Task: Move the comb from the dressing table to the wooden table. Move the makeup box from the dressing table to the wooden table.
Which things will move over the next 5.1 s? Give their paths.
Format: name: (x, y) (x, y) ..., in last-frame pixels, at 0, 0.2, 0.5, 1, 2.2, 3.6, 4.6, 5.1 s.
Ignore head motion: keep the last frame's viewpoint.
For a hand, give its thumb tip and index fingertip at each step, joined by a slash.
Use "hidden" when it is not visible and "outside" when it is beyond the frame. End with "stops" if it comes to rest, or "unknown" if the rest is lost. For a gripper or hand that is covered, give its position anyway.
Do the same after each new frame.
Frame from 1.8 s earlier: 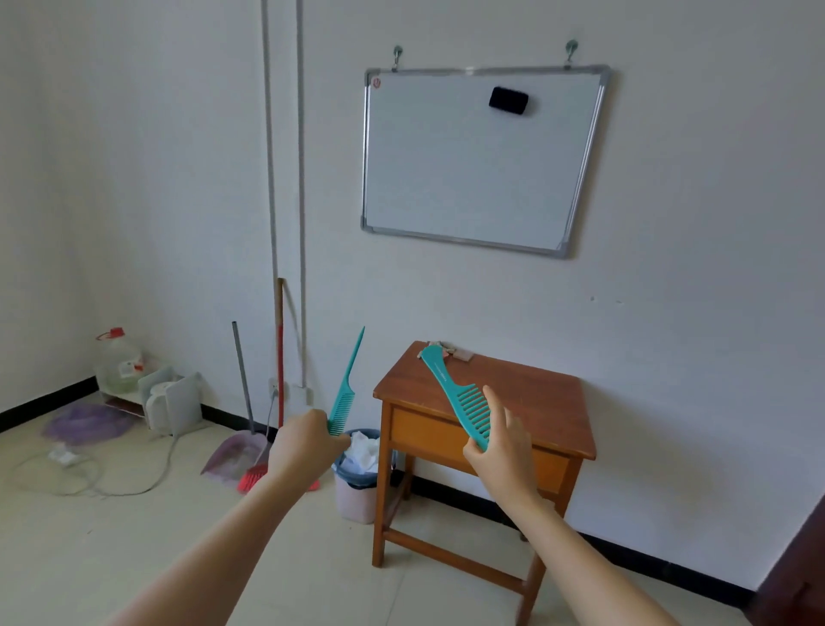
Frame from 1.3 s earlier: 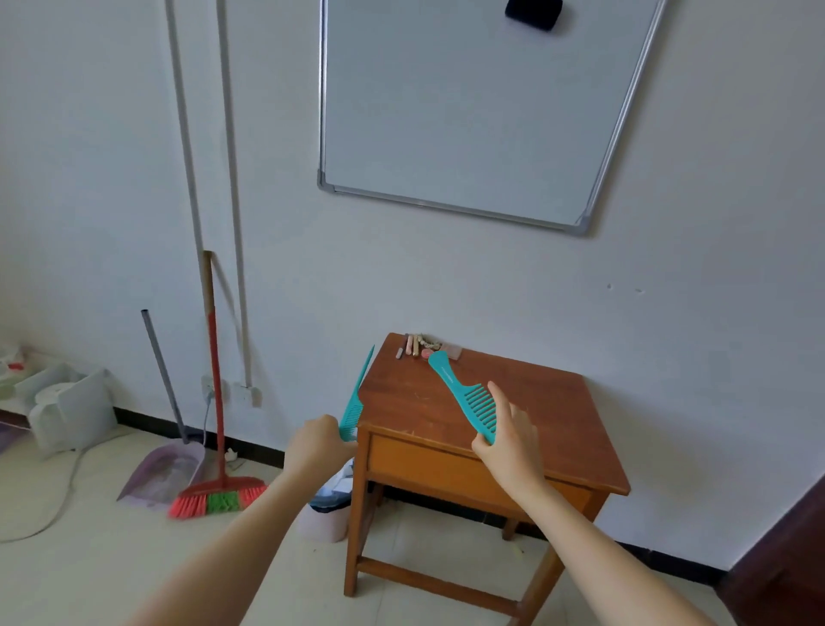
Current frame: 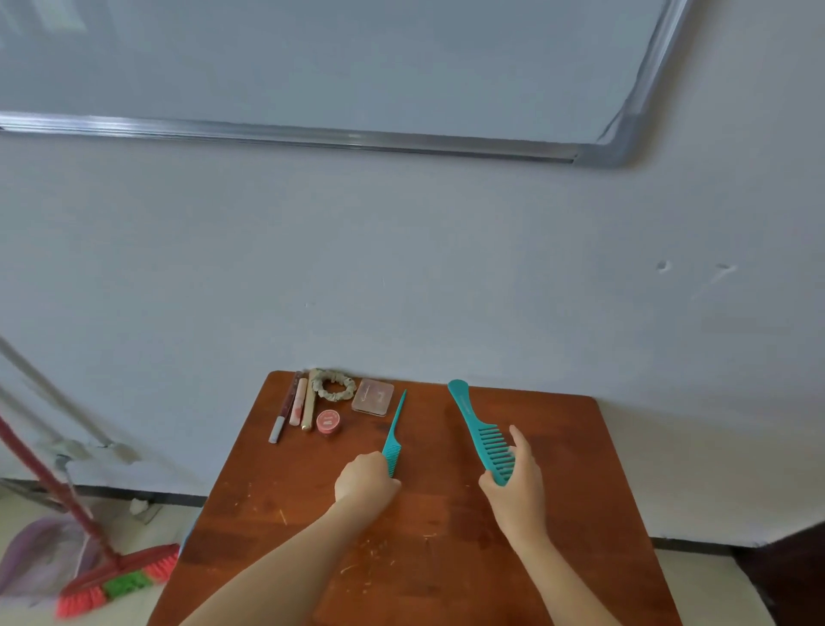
teal wide-tooth comb: (482, 432) (469, 427) (454, 436) (428, 438) (407, 437) stops
left hand: (397, 474)/(382, 460) (393, 466)/(380, 450) (389, 465)/(375, 449) (302, 498)/(294, 470) (438, 545)/(448, 516) unknown
right hand: (482, 469)/(511, 426) (467, 463)/(498, 421) (448, 469)/(478, 428) (414, 473)/(447, 435) outside/(544, 625) unknown

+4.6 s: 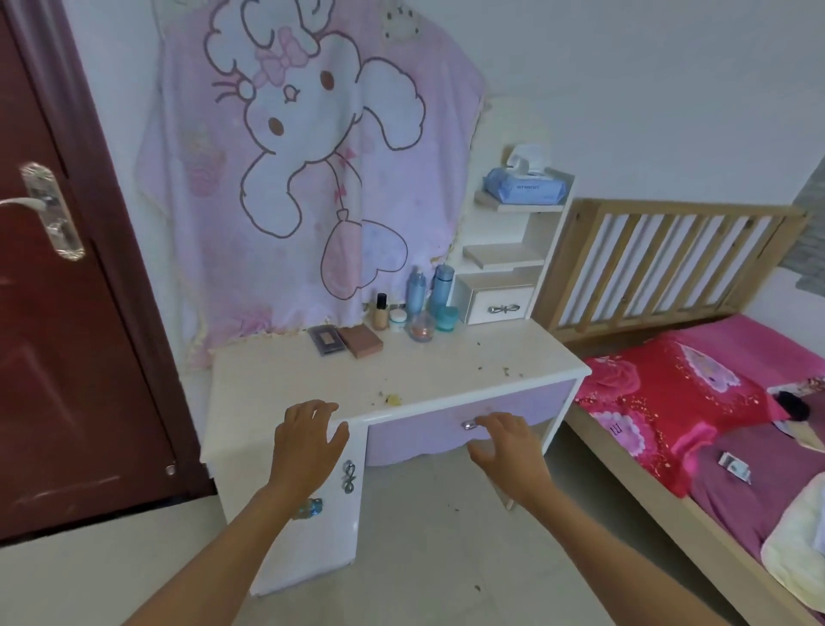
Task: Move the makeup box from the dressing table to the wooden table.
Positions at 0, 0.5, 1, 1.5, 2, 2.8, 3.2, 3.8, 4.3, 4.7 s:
dark makeup case with clear lid: (326, 339) (326, 339) (326, 339) (326, 339) (326, 339) (323, 339) (307, 355) (272, 416) (283, 571) outside
pink rectangular makeup box: (360, 339) (360, 339) (360, 339) (360, 339) (358, 337) (387, 331) (370, 342) (312, 368) (281, 452) (307, 606)
left hand: (340, 418)/(334, 400) (312, 404)/(302, 397) (326, 360)/(315, 359) (325, 381)/(318, 394) (327, 383)/(313, 380) (340, 347)/(310, 330) (323, 362)/(287, 345) (300, 413)/(248, 416) (319, 537)/(262, 599) outside
right hand: (461, 441)/(471, 424) (423, 392)/(425, 377) (386, 359)/(388, 352) (362, 343)/(370, 336) (354, 349)/(364, 333) (386, 342)/(393, 322) (374, 353)/(373, 331) (333, 377)/(309, 356) (320, 453)/(267, 443) (362, 596)/(273, 601)

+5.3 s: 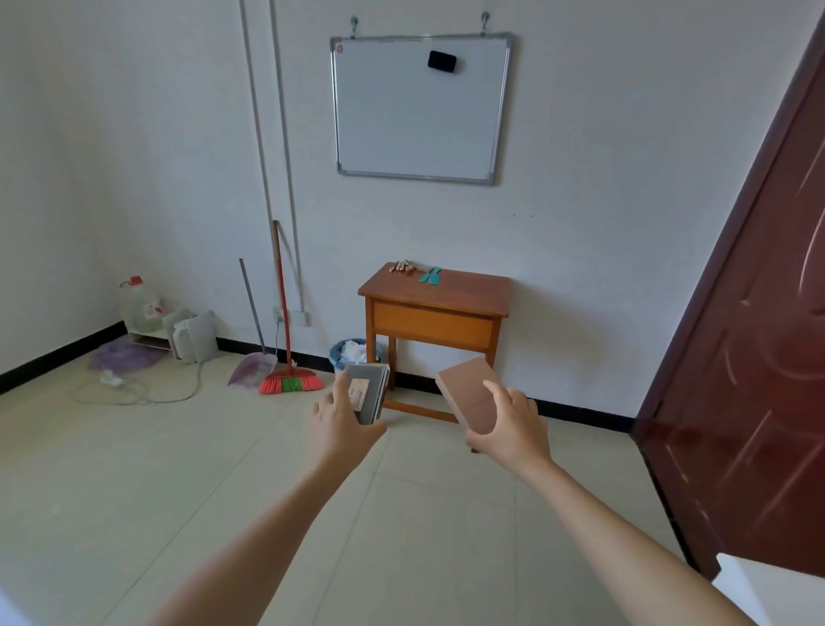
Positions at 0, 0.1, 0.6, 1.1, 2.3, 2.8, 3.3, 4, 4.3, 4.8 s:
dark makeup case with clear lid: (363, 392) (373, 374) (377, 309) (359, 273) (431, 268) (445, 265) stops
pink rectangular makeup box: (470, 392) (471, 376) (439, 312) (414, 273) (463, 281) (472, 283) (473, 284) (461, 280) stops
left hand: (378, 417)/(345, 363) (386, 396)/(357, 346) (388, 323)/(365, 294) (367, 281)/(349, 262) (436, 270)/(427, 262) (450, 265)/(441, 262) (452, 272)/(442, 268) (420, 263)/(412, 259) (421, 263)/(413, 259) (461, 267)/(465, 264)
right hand: (462, 428)/(485, 374) (460, 404)/(484, 358) (432, 327)/(446, 296) (404, 280)/(418, 258) (453, 276)/(466, 267) (460, 273)/(476, 267) (463, 273)/(478, 268) (450, 271)/(464, 270) (456, 268)/(467, 269) (476, 278)/(490, 279)

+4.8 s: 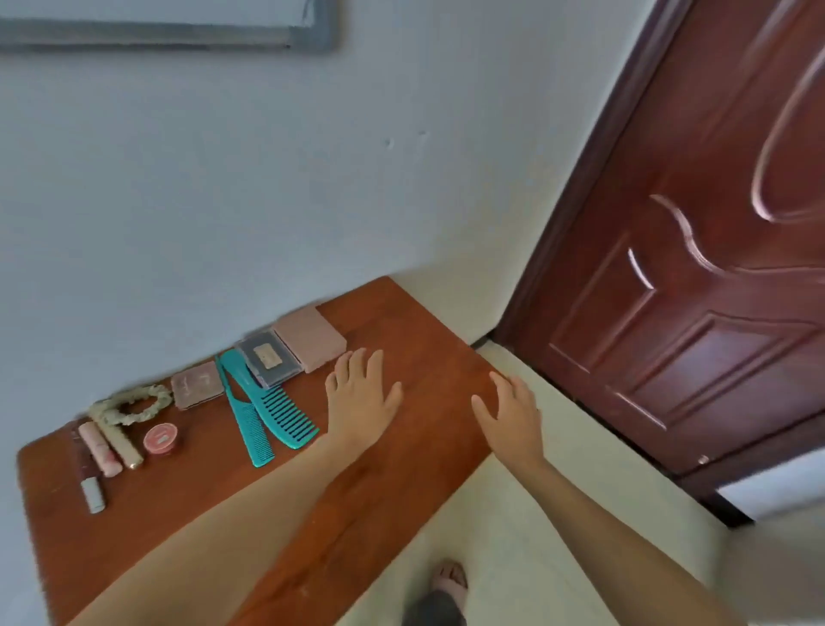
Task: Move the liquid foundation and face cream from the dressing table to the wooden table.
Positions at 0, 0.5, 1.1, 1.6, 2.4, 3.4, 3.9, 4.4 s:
left hand: (395, 374)/(378, 346) (724, 568)/(683, 494) unknown
right hand: (475, 392)/(493, 368) outside unknown

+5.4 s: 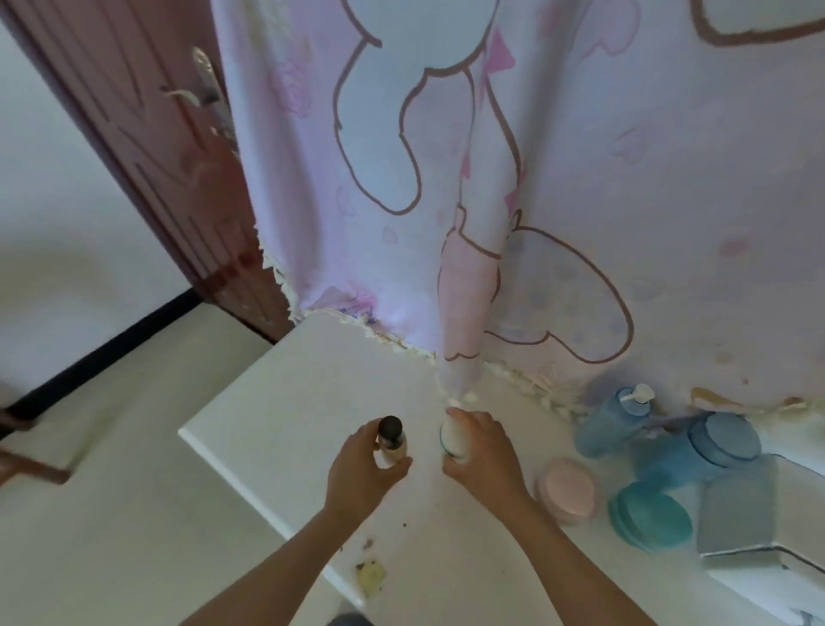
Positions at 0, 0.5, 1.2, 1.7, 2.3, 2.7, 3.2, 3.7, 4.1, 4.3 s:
foundation bottle with black cap: (392, 440) (141, 566) outside outside outside outside outside outside outside outside
small white cream jar: (455, 436) (257, 513) outside outside outside outside outside outside outside outside
left hand: (409, 457)/(394, 425) (185, 567)/(161, 560) outside outside outside outside outside outside outside outside
right hand: (444, 450)/(446, 402) (248, 536)/(236, 478) outside outside outside outside outside outside outside outside

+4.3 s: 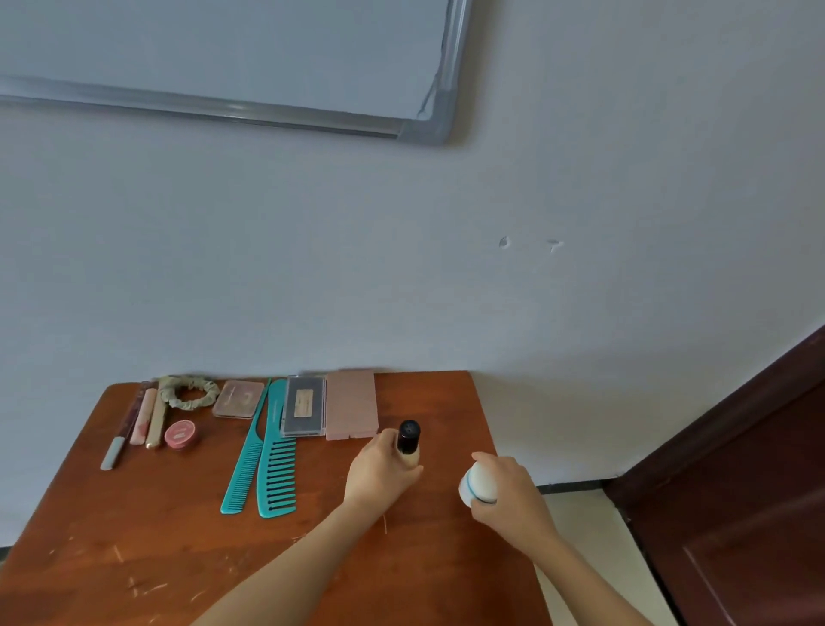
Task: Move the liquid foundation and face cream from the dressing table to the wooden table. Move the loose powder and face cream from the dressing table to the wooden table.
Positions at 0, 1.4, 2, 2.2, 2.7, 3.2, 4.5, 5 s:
foundation bottle with black cap: (407, 444) (386, 372) (387, 372) (387, 372) (387, 372) (387, 372) hidden hidden
small white cream jar: (478, 484) (416, 381) (418, 383) (412, 381) (414, 380) (414, 380) hidden hidden
left hand: (420, 460)/(406, 444) (397, 382)/(375, 356) (370, 420)/(356, 392) (365, 450)/(356, 421) (363, 451)/(353, 427) (460, 593)/(465, 580) unknown
right hand: (472, 496)/(471, 446) (414, 390)/(409, 357) (415, 393)/(414, 359) (411, 396)/(411, 361) (445, 435)/(455, 391) outside unknown

